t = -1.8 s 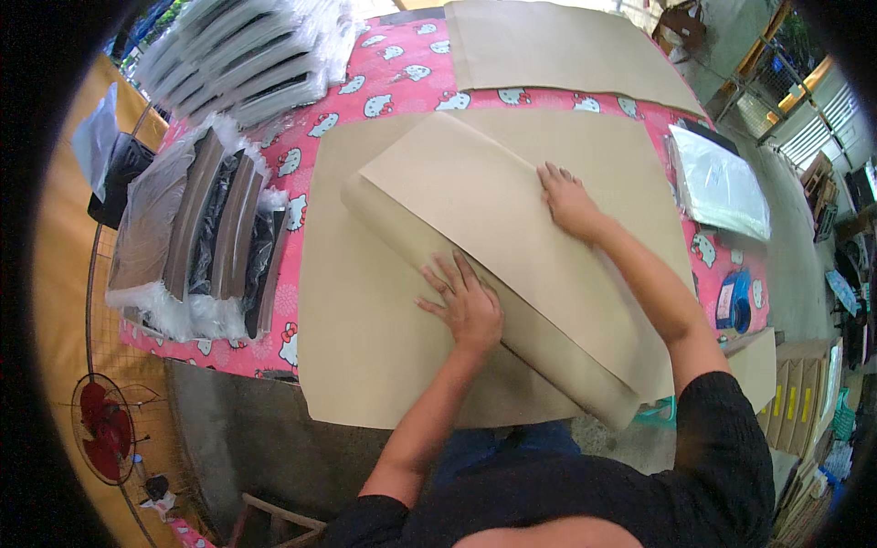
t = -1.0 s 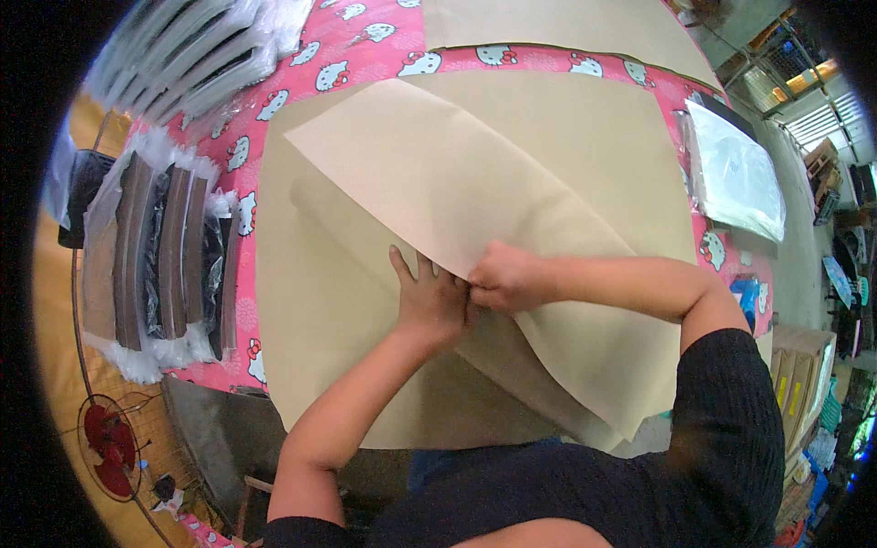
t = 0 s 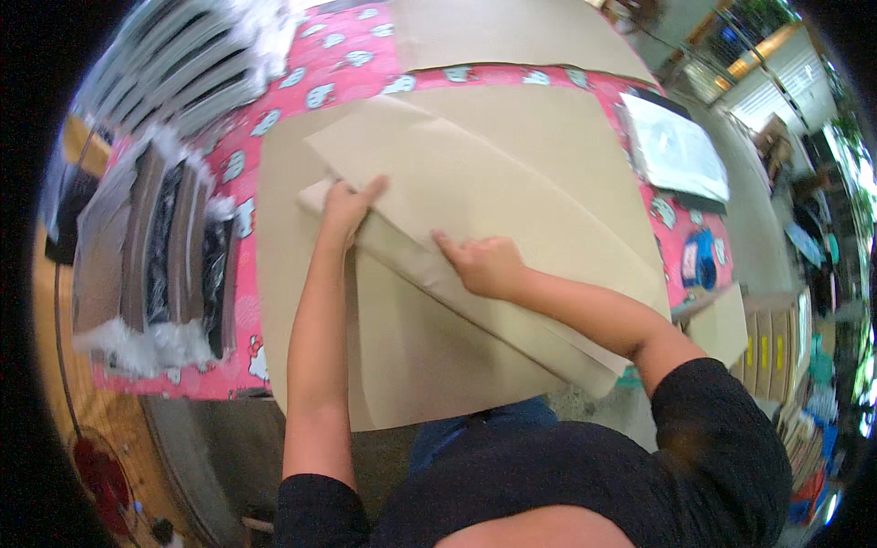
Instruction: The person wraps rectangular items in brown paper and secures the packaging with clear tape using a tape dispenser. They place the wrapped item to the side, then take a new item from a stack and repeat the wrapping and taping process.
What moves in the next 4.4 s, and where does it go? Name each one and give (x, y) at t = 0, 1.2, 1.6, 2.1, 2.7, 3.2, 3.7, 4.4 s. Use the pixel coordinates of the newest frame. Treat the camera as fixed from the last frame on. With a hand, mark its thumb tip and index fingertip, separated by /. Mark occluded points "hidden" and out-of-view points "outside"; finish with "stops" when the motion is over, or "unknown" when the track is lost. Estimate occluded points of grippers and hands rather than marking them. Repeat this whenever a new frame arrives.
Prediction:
brown paper-wrapped package: (473, 233) (477, 236) (461, 231) (456, 246) (452, 242) (452, 246) (471, 238) (454, 216)
blue tape dispenser: (700, 259) (391, 254) (528, 340) (620, 368) (380, 226) (526, 153) (599, 164) (599, 164)
left hand: (388, 183)/(367, 180) (385, 186)/(373, 178) (370, 188)/(355, 183) (367, 190)/(301, 170) (556, 380)/(528, 315) (539, 354)/(517, 306) (445, 286)/(411, 291) (476, 220)/(448, 181)
right hand: (466, 262)/(440, 233) (409, 269)/(404, 220) (556, 362)/(548, 305) (601, 347)/(607, 331) (400, 252)/(398, 201) (527, 189)/(541, 146) (549, 196)/(561, 208) (534, 246)/(542, 259)

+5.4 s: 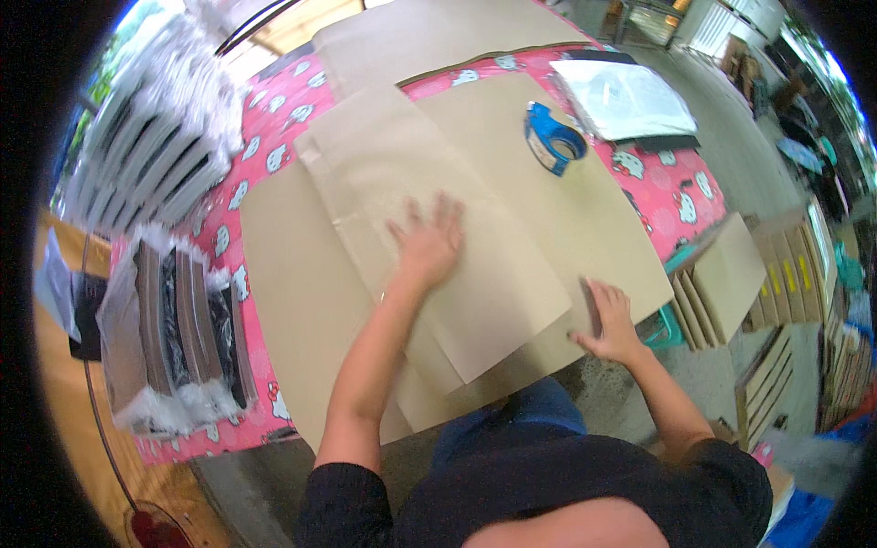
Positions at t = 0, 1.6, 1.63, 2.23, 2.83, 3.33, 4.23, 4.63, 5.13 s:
brown paper-wrapped package: (428, 236) (420, 233) (427, 231) (425, 231) (424, 225) (412, 218) (412, 211) (405, 213) (385, 229)
left hand: (465, 234)/(455, 201) (413, 349)/(381, 334) (429, 354)/(400, 339) (400, 308)/(411, 312) (471, 360)/(485, 367) (448, 299)/(418, 260) (436, 313)/(413, 265) (419, 323)/(409, 287) (404, 342)/(391, 329)
right hand: (576, 331)/(588, 279) (512, 307)/(522, 271) (514, 328)/(520, 297) (510, 253)/(506, 267) (441, 276)/(425, 237) (475, 295)/(449, 247) (519, 308)/(521, 268) (493, 278)/(475, 265) (457, 325)/(450, 301)

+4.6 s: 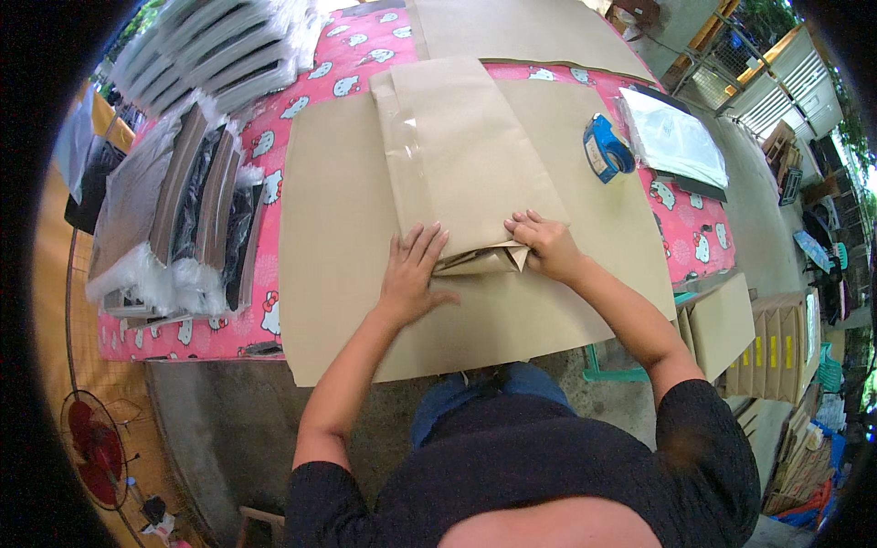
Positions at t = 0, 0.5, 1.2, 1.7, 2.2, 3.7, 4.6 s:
brown paper-wrapped package: (459, 164) (427, 173) (438, 181) (434, 192) (429, 197) (397, 175) (447, 190)
blue tape dispenser: (607, 149) (607, 149) (607, 149) (454, 158) (544, 226) (606, 187) (606, 187)
left hand: (438, 272)/(441, 234) (420, 286)/(411, 270) (420, 269)/(352, 235) (424, 265)/(346, 244) (421, 263)/(340, 259) (399, 316)/(411, 301) (425, 193)/(415, 163)
right hand: (522, 247)/(510, 230) (477, 282)/(477, 257) (510, 166)/(532, 138) (476, 187)/(448, 135) (565, 235)/(525, 209) (368, 167)/(361, 142) (547, 255)/(563, 221)

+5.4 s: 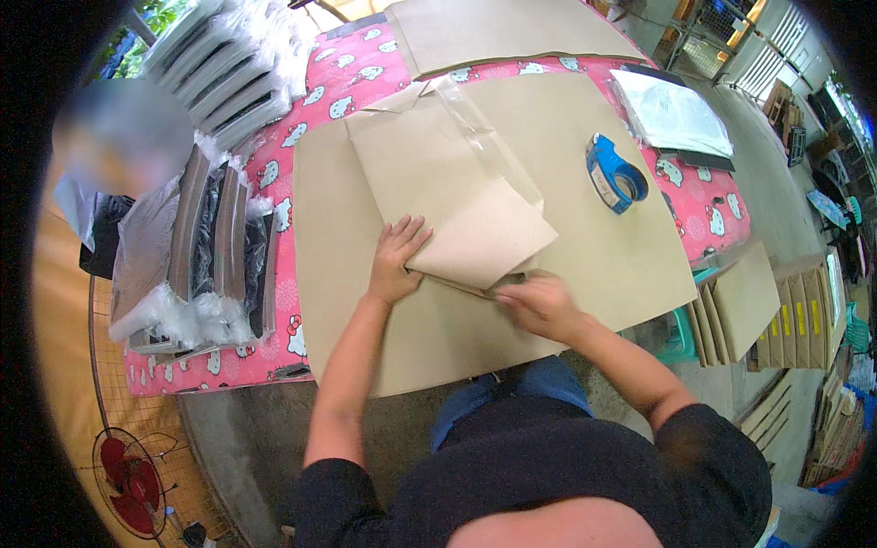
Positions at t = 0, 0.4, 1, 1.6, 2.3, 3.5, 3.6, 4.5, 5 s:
brown paper-wrapped package: (445, 185) (446, 186) (455, 174) (457, 185) (464, 189) (452, 184) (454, 181) (450, 175) (440, 191)
left hand: (427, 267)/(429, 222) (423, 270)/(383, 246) (416, 242)/(421, 254) (414, 240)/(420, 255) (511, 313)/(517, 326) (458, 277)/(449, 223) (461, 276)/(450, 223) (460, 266)/(450, 221) (413, 291)/(420, 260)
right hand: (514, 289)/(509, 285) (536, 224)/(544, 194) (529, 205)/(519, 215) (523, 212)/(525, 218) (547, 322)/(553, 323) (534, 241)/(503, 198) (539, 236)/(516, 189) (526, 239)/(518, 227) (516, 256)/(505, 241)

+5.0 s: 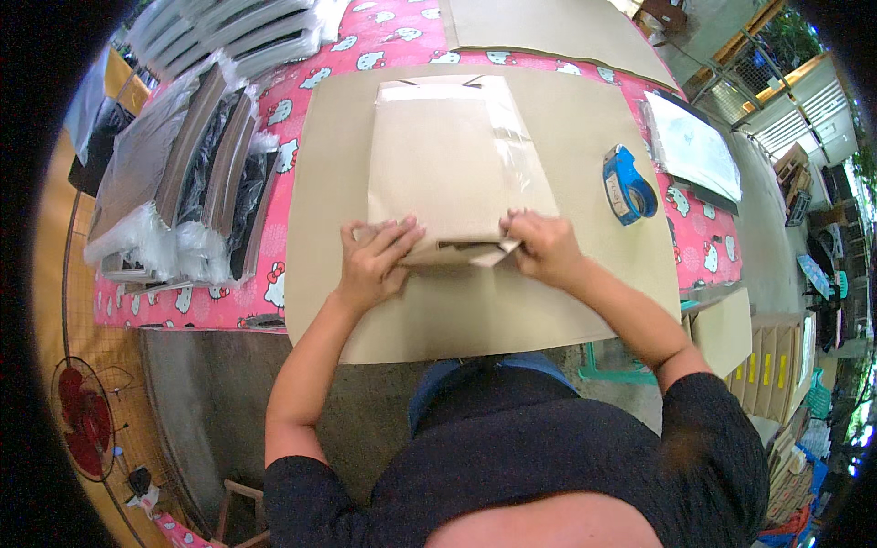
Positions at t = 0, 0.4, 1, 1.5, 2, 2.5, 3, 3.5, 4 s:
brown paper-wrapped package: (452, 164) (443, 166) (448, 164) (442, 174) (439, 177) (428, 175) (456, 163) (520, 196) (784, 262)
blue tape dispenser: (628, 186) (628, 186) (628, 186) (547, 142) (444, 201) (486, 186) (618, 178) stops
left hand: (403, 262)/(418, 231) (421, 267)/(410, 244) (422, 247)/(368, 239) (417, 250)/(359, 241) (420, 248)/(363, 237) (442, 213)/(404, 177) (431, 211)/(407, 189) (309, 241)/(314, 217) (683, 221)/(649, 195)
right hand: (515, 245)/(508, 228) (475, 246)/(482, 224) (445, 191)/(462, 165) (554, 178)/(547, 124) (471, 213)/(435, 185) (485, 195)/(494, 181) (603, 205)/(611, 172) (602, 274)/(630, 201) (737, 324)/(731, 299)

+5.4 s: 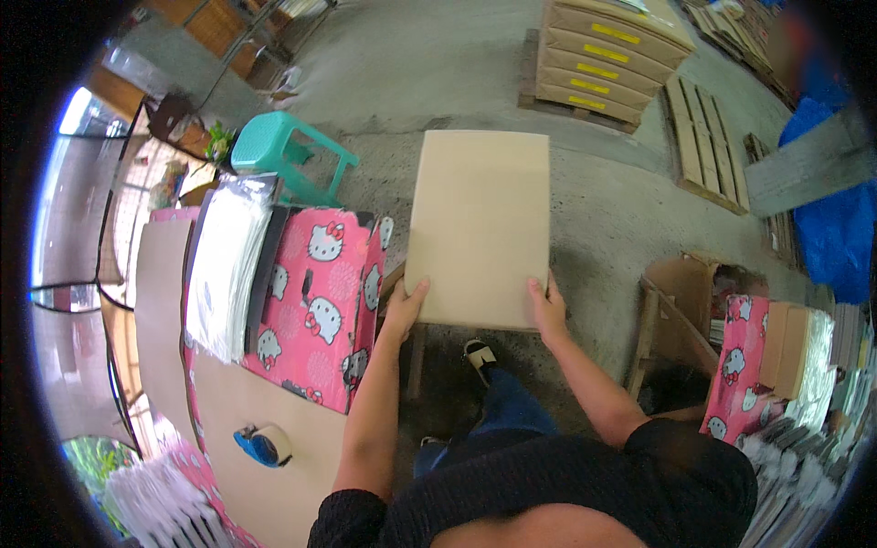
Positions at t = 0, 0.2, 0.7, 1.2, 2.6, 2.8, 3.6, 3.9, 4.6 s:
bundle of dark panels in clear plastic: outside outside outside outside outside outside (250, 528) (250, 519) (272, 510)
left hand: (427, 279)/(418, 275) (428, 290)/(393, 276) outside/(262, 537) outside outside outside (300, 547)/(283, 541) (307, 532)/(297, 531) (301, 530)/(314, 524)
right hand: (532, 277)/(544, 266) (527, 273)/(555, 255) (280, 370)/(273, 357) outside outside/(190, 506) (240, 542)/(212, 509) (294, 512)/(266, 483) (292, 514)/(270, 485) (294, 493)/(304, 469)

